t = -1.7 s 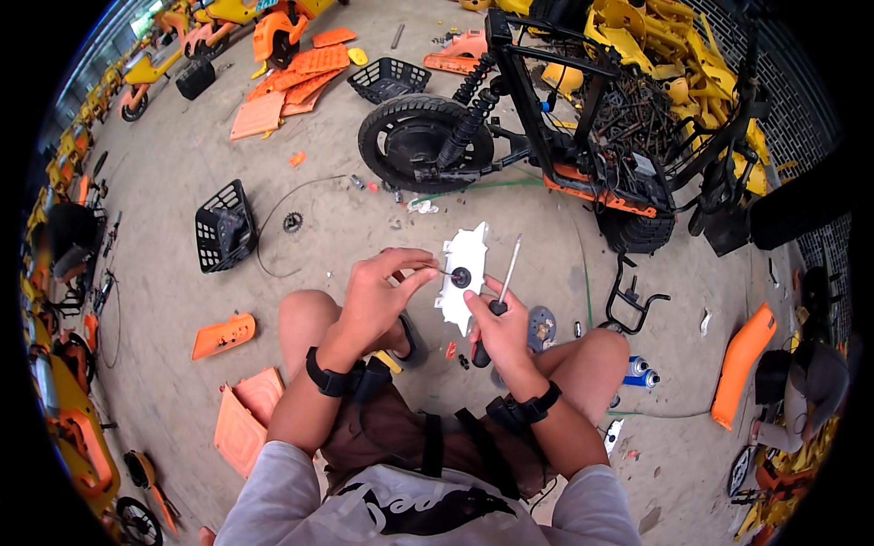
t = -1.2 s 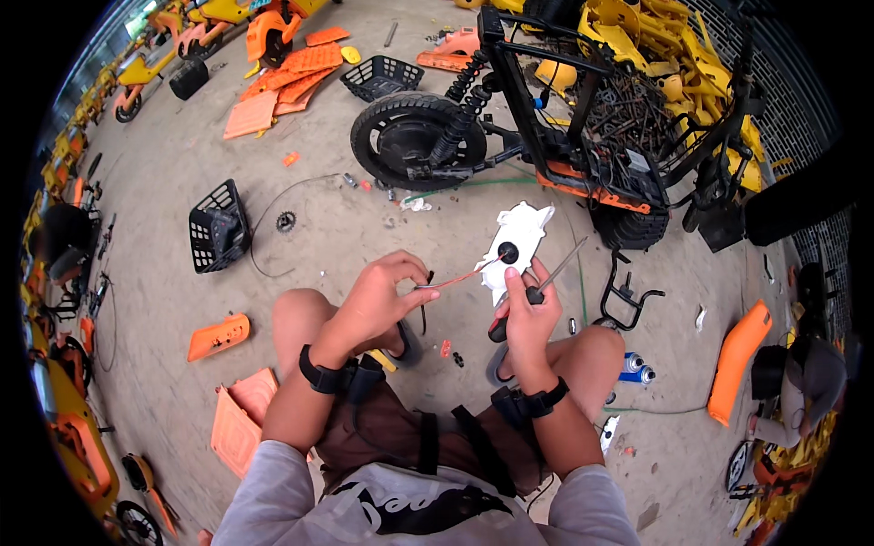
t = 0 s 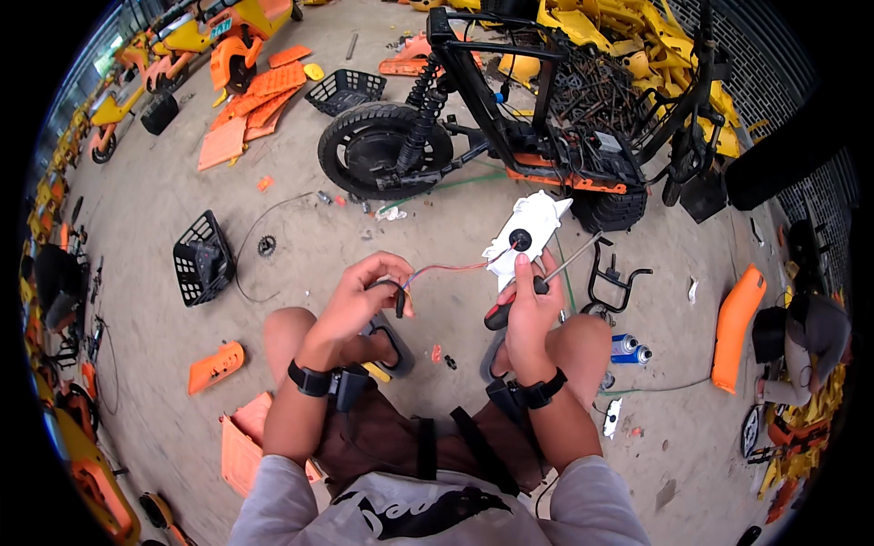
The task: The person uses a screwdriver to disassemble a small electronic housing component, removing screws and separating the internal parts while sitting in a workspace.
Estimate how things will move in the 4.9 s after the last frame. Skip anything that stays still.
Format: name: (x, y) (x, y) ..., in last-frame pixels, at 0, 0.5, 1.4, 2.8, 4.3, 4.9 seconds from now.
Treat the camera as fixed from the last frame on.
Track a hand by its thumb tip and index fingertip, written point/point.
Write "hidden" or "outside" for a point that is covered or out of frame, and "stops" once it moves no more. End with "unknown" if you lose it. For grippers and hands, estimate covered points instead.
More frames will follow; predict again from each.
black and red screwdriver: (544, 281) (547, 281) (528, 272) (544, 254) (507, 270) (484, 277)
white and black electronic housing with wires: (524, 239) (531, 238) (503, 235) (510, 230) (470, 247) (402, 296)
left hand: (393, 293)/(408, 273) (403, 276)/(422, 261) (411, 307)/(406, 301) (445, 308)/(450, 295) (422, 305)/(430, 305) (402, 271)/(408, 269)
right hand: (524, 259)/(536, 247) (529, 257)/(538, 248) (505, 254)/(517, 244) (507, 251)/(521, 242) (490, 268)/(496, 252) (468, 278)/(474, 263)

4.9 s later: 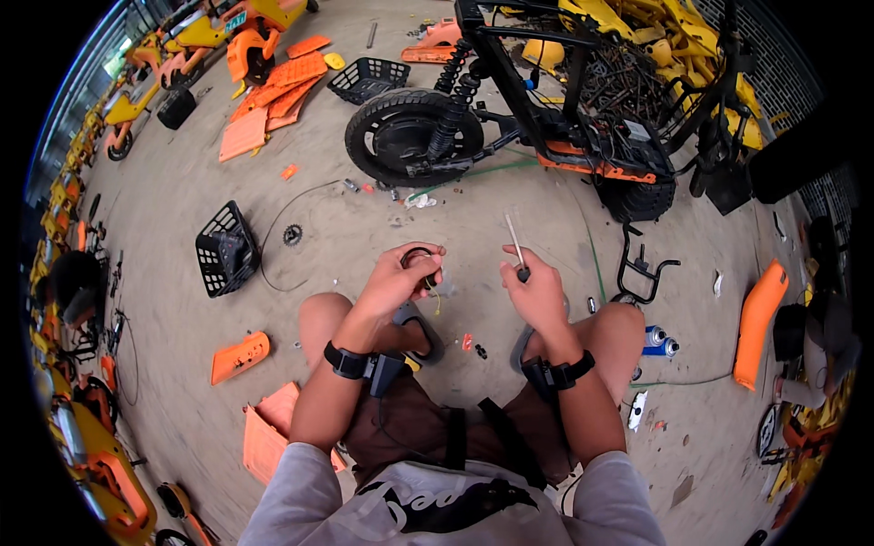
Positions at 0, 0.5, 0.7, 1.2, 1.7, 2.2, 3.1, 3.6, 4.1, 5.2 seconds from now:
black and red screwdriver: (522, 265) (508, 269) (500, 269) (464, 339) (488, 310) (496, 255) (494, 293) (492, 274) (472, 328) (476, 314)
white and black electronic housing with wires: (440, 284) (458, 252) (445, 294) (446, 251) (446, 256) (438, 271) (454, 266) (435, 246) (436, 273) (450, 250)
left hand: (440, 259)/(446, 257) (444, 249)/(448, 246) (437, 251)/(441, 247) (430, 253)/(436, 249) (425, 251)/(429, 247) (427, 253)/(433, 248) (427, 254)/(433, 248) (425, 252)/(429, 247) (425, 251)/(428, 243) (423, 244)/(429, 241)
right hand: (506, 266)/(511, 250) (509, 291)/(508, 250) (507, 293)/(502, 255) (478, 345)/(462, 320) (490, 326)/(484, 304) (498, 279)/(501, 253) (495, 308)/(493, 290) (494, 292)/(495, 269) (480, 343)/(471, 327) (484, 321)/(481, 312)

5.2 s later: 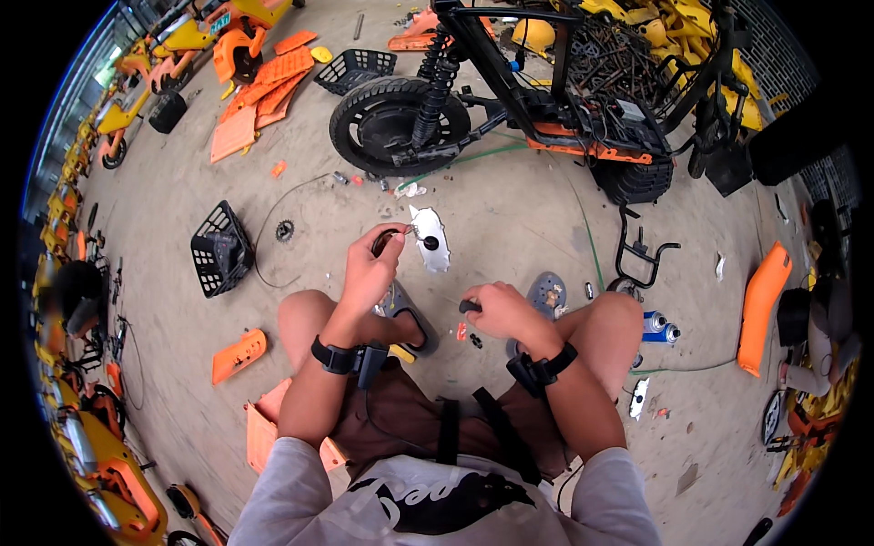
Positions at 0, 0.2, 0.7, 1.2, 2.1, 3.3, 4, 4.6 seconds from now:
black and red screwdriver: (463, 304) (451, 317) (447, 335) (437, 341) (478, 282) (480, 286) (501, 273) (477, 308)
white and black electronic housing with wires: (430, 240) (423, 257) (429, 248) (408, 272) (444, 262) (405, 276) (430, 273) (435, 269)
left hand: (401, 236)/(408, 232) (404, 241)/(411, 237) (401, 242)/(408, 237) (401, 241)/(410, 239) (405, 258)/(416, 247) (399, 259)/(412, 242) (408, 270)/(422, 251) (409, 263)/(423, 255)
right hand: (471, 311)/(468, 302) (474, 321)/(460, 309) (470, 334)/(459, 326) (458, 340)/(450, 327) (484, 290)/(485, 277) (490, 300)/(489, 287) (504, 289)/(500, 275) (491, 318)/(481, 307)

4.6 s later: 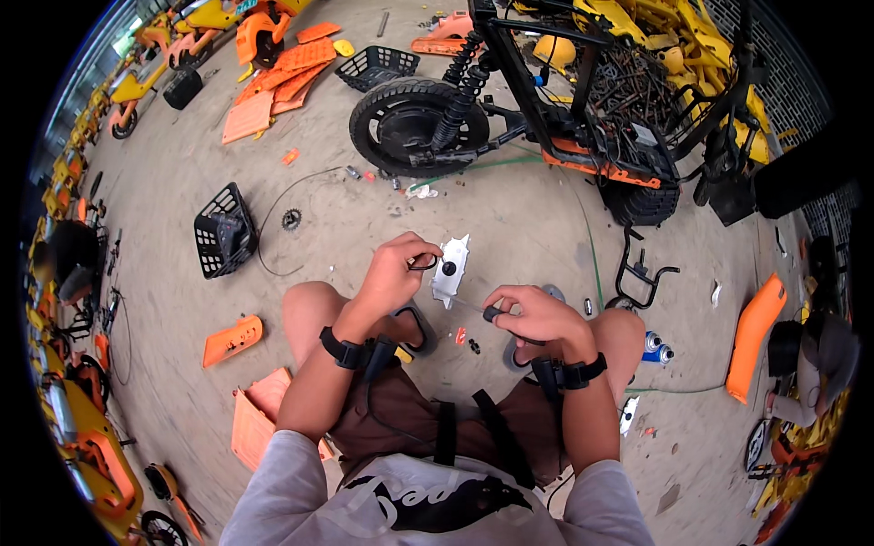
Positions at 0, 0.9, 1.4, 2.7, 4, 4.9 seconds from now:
black and red screwdriver: (486, 313) (514, 272) (489, 301) (482, 314) (479, 281) (475, 287)
white and black electronic housing with wires: (449, 270) (452, 274) (437, 285) (442, 308) (470, 254) (462, 252)
left hand: (424, 262)/(439, 255) (417, 276)/(441, 265) (411, 280)/(433, 273) (418, 284)/(436, 280) (419, 287)/(442, 278) (432, 258)/(442, 246)
right hand: (500, 323)/(490, 311) (516, 292)/(522, 286) (500, 310)/(492, 301) (487, 325)/(484, 315) (485, 290)/(482, 278) (502, 304)/(480, 277)

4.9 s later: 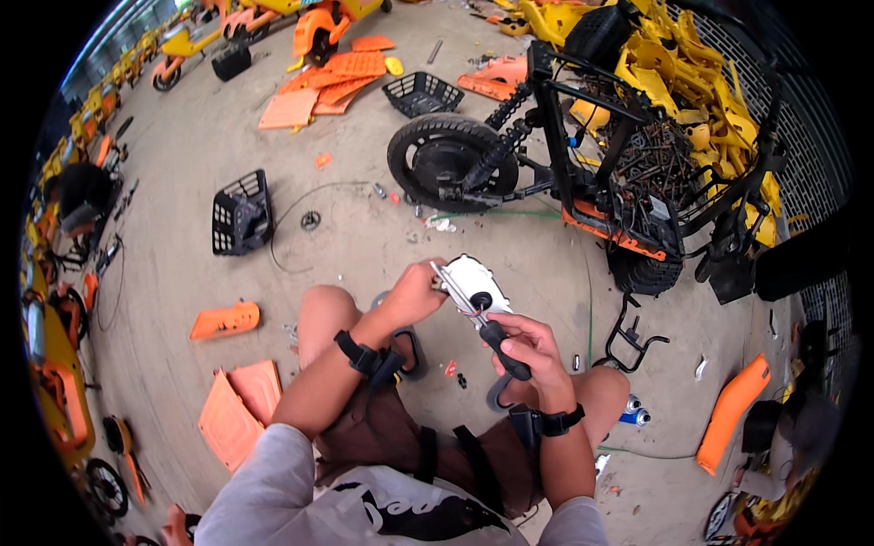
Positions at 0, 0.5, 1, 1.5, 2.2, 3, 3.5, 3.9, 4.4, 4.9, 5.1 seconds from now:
black and red screwdriver: (485, 324) (464, 363) (487, 314) (512, 287) (531, 283) (543, 283) (545, 284) (548, 282) (560, 270) (573, 270) (562, 273)
white and black electronic housing with wires: (477, 289) (452, 344) (491, 282) (515, 266) (522, 265) (538, 266) (534, 264) (535, 262) (545, 268) (566, 270) (555, 271)
left hand: (447, 289)/(457, 280) (433, 298)/(460, 293) (455, 326)/(480, 316) (472, 331)/(494, 313) (465, 311)/(473, 296) (462, 292)/(470, 282) (461, 293)/(467, 281) (458, 300)/(460, 294) (458, 299)/(463, 287) (449, 301)/(452, 296) (437, 277)/(439, 274)
right hand: (506, 343)/(490, 315) (480, 370)/(471, 357) (489, 313)/(493, 295) (522, 292)/(520, 274) (548, 294)/(535, 275) (556, 296)/(545, 277) (561, 296)/(546, 270) (565, 296)/(550, 267) (573, 292)/(566, 265) (578, 291)/(578, 267) (567, 291)/(568, 269)

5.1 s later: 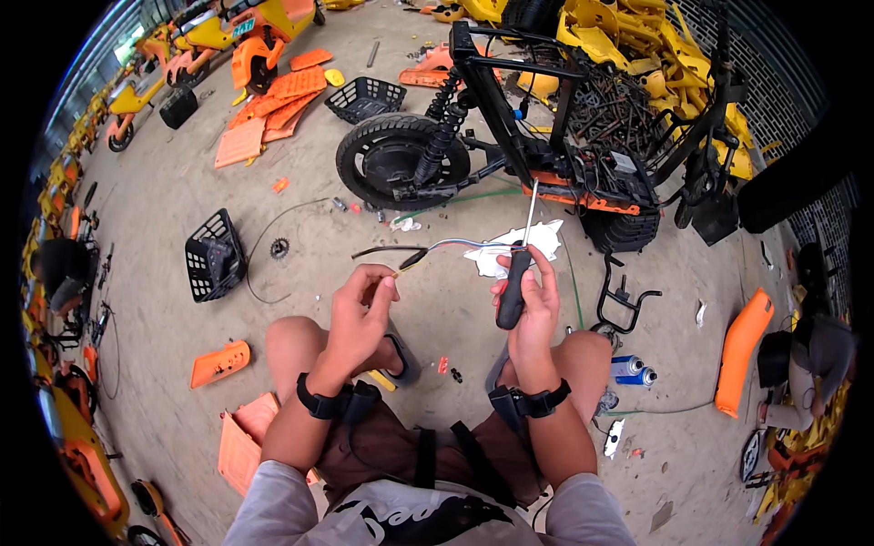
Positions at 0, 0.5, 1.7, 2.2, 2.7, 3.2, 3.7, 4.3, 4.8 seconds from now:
black and red screwdriver: (523, 251) (486, 269) (460, 300) (486, 318) (463, 314) stops
white and black electronic housing with wires: (513, 251) (469, 275) (434, 303) (418, 307) (401, 311) (398, 303) (396, 329) (399, 324) (404, 325)
left hand: (392, 282)/(394, 279) (386, 272)/(395, 263) (415, 278)/(429, 253) (404, 267)/(411, 259) (408, 266)/(414, 256) (411, 271)/(415, 256) (409, 274)/(415, 260) stops
right hand: (530, 269)/(529, 246) (498, 279)/(491, 261) (475, 309)/(456, 293) (483, 334)/(470, 322) (458, 321)/(450, 317) (459, 321)/(454, 316) (461, 321)/(456, 317) (463, 320)/(461, 313) (464, 321)/(466, 312)

